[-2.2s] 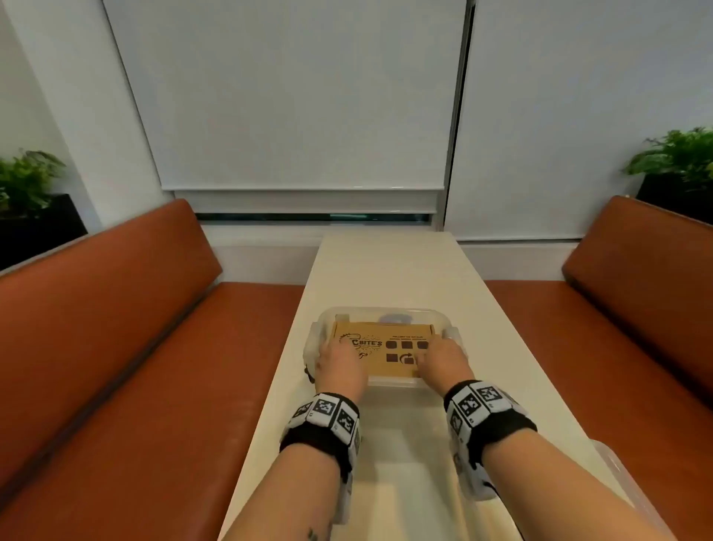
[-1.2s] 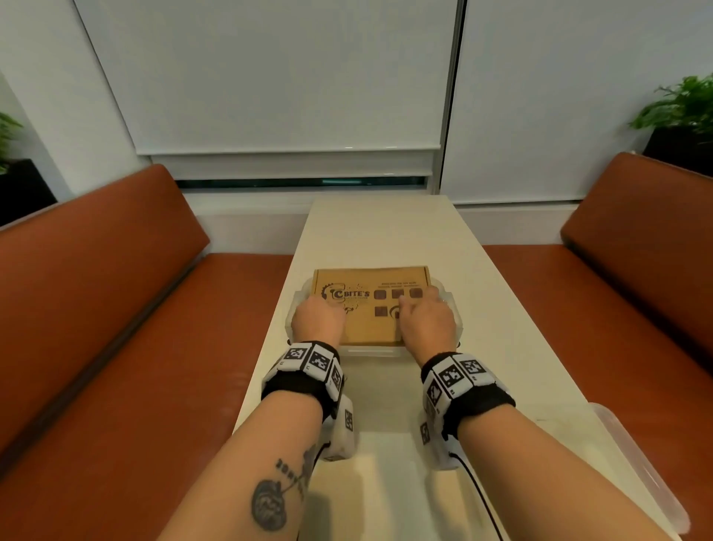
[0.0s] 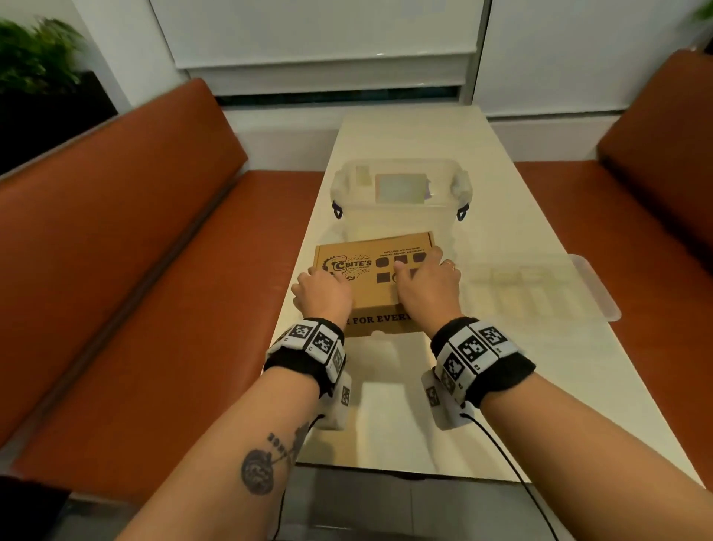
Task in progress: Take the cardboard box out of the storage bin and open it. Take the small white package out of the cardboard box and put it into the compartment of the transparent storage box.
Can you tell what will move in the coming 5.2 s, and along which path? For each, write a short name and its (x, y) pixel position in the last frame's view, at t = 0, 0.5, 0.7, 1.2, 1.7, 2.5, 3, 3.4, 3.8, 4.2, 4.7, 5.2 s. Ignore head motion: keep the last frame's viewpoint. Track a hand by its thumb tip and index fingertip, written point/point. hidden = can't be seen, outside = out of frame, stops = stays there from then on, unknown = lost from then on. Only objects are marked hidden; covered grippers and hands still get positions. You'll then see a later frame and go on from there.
brown cardboard box: (374, 281) (378, 315) (380, 314) (384, 315) (387, 317) (389, 294) (391, 300) (393, 307) (392, 307) (391, 301) stops
left hand: (333, 270)/(316, 278) (339, 301)/(322, 298) (318, 300)/(320, 299) (321, 298)/(324, 295) (332, 307)/(334, 303) (337, 277)/(316, 265) (315, 259)/(319, 269) (319, 259)/(320, 272) (320, 274)/(319, 283) (336, 276)/(328, 278) (378, 305)/(372, 303) (378, 308)/(373, 310)
right hand: (400, 260)/(427, 256) (397, 305)/(426, 291) (352, 358)/(367, 302) (373, 347)/(363, 308) (382, 279)/(380, 257) (429, 229)/(434, 196) (457, 243)/(453, 253) (468, 252)/(463, 263) (463, 269)/(468, 266) (407, 314)/(414, 314) (387, 374)/(407, 339) (388, 375)/(403, 365)

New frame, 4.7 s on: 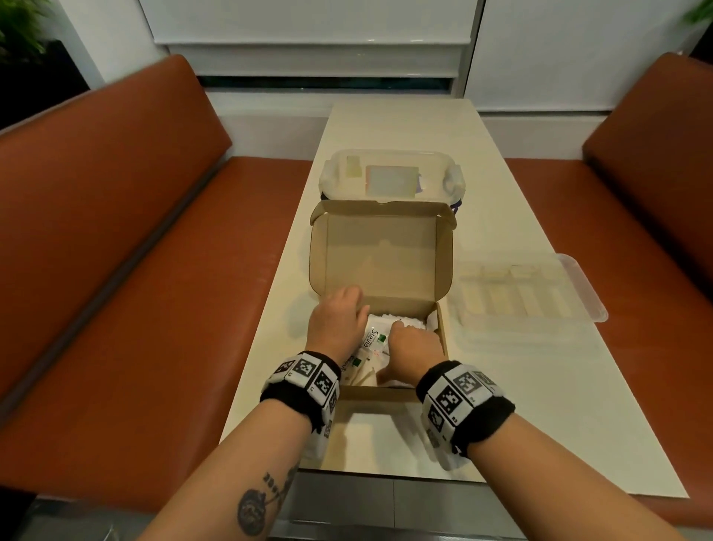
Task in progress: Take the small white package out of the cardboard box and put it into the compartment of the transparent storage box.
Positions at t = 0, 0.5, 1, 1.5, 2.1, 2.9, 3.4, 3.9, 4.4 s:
bunch of small white packets: hidden hidden (392, 333) (404, 324) (404, 313) (388, 307) (397, 307) (411, 308) (492, 302)
left hand: (366, 302)/(360, 301) (367, 306)/(361, 308) (380, 322)/(377, 315) (400, 316)/(390, 291) (414, 338)/(393, 286) (385, 305)/(378, 287) (402, 298)/(395, 282) (424, 305)/(418, 294) (500, 302)/(502, 289)
right hand: (375, 374)/(395, 338) (375, 374)/(391, 366) (390, 344)/(412, 337) (396, 325)/(399, 320) (405, 306)/(402, 305) (400, 315)/(402, 302) (393, 343)/(392, 273) (419, 329)/(403, 284) (499, 286)/(501, 288)

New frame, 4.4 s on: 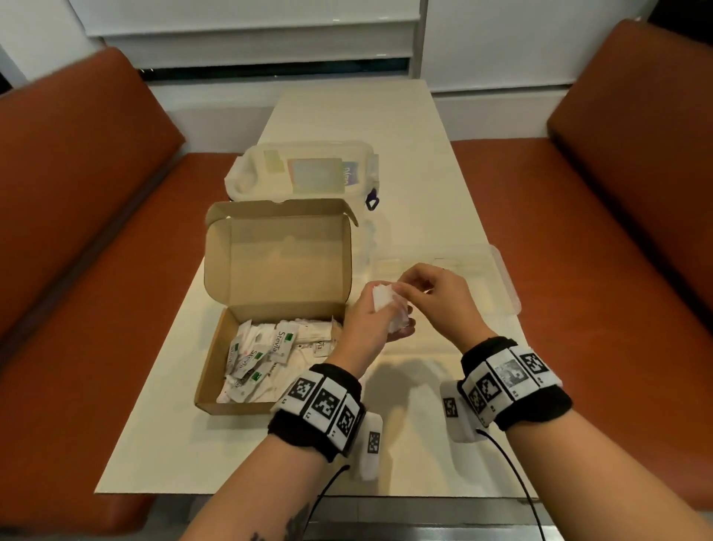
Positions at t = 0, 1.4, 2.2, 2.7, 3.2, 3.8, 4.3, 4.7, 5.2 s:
bunch of small white packets: (389, 305) (400, 312) (399, 290) (403, 299) (408, 299) stops
small white packet: hidden hidden (424, 286) (442, 271) (438, 285) (437, 290) (435, 294) (433, 292) (431, 286)
left hand: (397, 304)/(398, 290) (419, 313)/(409, 299) (411, 288)/(400, 273) (420, 299)/(407, 284) (423, 304)/(417, 290) (426, 305)/(421, 291) stops
right hand: (397, 286)/(398, 288) (423, 304)/(421, 303) (427, 286)/(434, 293) (452, 265)/(443, 261) (448, 268)/(442, 269) (445, 272)/(440, 274) (444, 278)/(437, 281) (438, 288)/(435, 291) (440, 281)/(434, 286)

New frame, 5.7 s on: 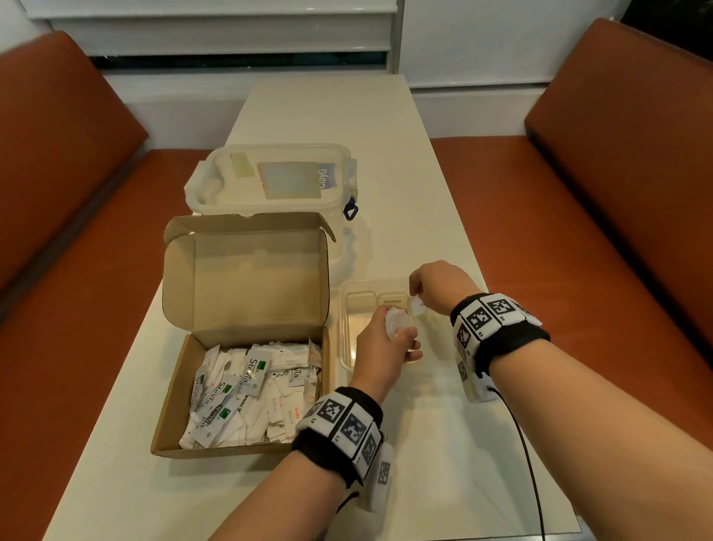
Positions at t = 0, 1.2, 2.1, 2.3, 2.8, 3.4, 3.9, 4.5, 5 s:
bunch of small white packets: (397, 322) (378, 313) (389, 318) (379, 312) (372, 313) (377, 316) stops
small white packet: hidden hidden hidden hidden (412, 277) (423, 298) (424, 311) (423, 307) (423, 315)
left hand: (410, 328)/(406, 314) (381, 311)/(382, 298) (392, 312)/(388, 301) (382, 310)/(372, 294) (376, 310)/(367, 295) (381, 312)/(375, 298) (383, 314)/(377, 298) stops
right hand: (429, 287)/(411, 291) (385, 325)/(392, 306) (410, 297)/(397, 304) (398, 295)/(403, 288) (417, 276)/(415, 275) (431, 282)/(425, 284) (434, 293)/(428, 295) (437, 289)/(429, 293) (427, 297)/(423, 302)

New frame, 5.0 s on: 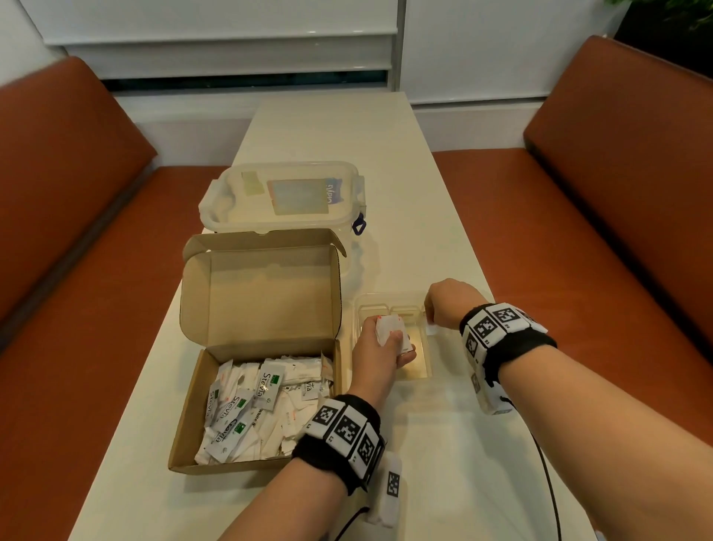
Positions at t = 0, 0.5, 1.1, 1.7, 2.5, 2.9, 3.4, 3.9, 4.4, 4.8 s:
small white packet: hidden hidden (422, 345) (417, 318) (434, 319) (433, 324) (432, 328) hidden hidden hidden
left hand: (397, 330)/(392, 313) (408, 335)/(397, 319) (385, 321)/(379, 307) (395, 329)/(384, 311) (394, 333)/(386, 315) (396, 334)/(388, 315) (398, 334)/(388, 315) (410, 341)/(397, 317) (385, 327)/(387, 313) (399, 329)/(382, 311)
right hand: (437, 310)/(432, 314) (397, 315)/(402, 318) (423, 333)/(423, 330) (426, 316)/(424, 316) (450, 301)/(444, 304) (445, 302)/(439, 304) (441, 310)/(435, 313) (396, 316)/(399, 315) (418, 317)/(414, 316) (407, 337)/(411, 324)

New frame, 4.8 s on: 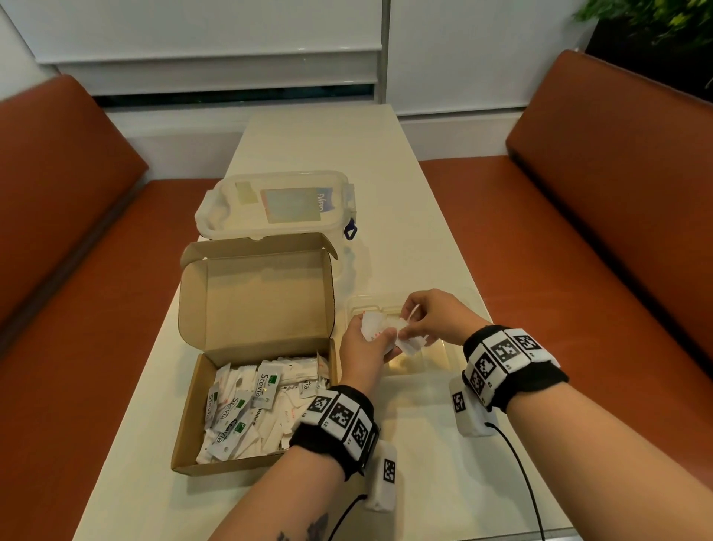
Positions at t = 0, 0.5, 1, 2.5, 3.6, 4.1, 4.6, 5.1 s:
small white packet: (411, 340) (427, 318) (425, 324) hidden hidden hidden hidden hidden
small white packet: hidden (402, 333) (400, 333) (424, 322) (423, 328) (426, 334) stops
left hand: (391, 328)/(374, 311) (384, 326)/(377, 311) (384, 327)/(376, 311) (381, 327)/(367, 306) (386, 330)/(370, 306) (380, 328)/(380, 314) (378, 325)/(371, 308) (372, 327)/(369, 309)
right hand: (399, 335)/(403, 322) (430, 307)/(428, 306) (434, 307)/(423, 311) (435, 310)/(428, 313) (433, 319)/(424, 316) (411, 309)/(412, 311) (388, 338)/(394, 320) (431, 299)/(427, 299)

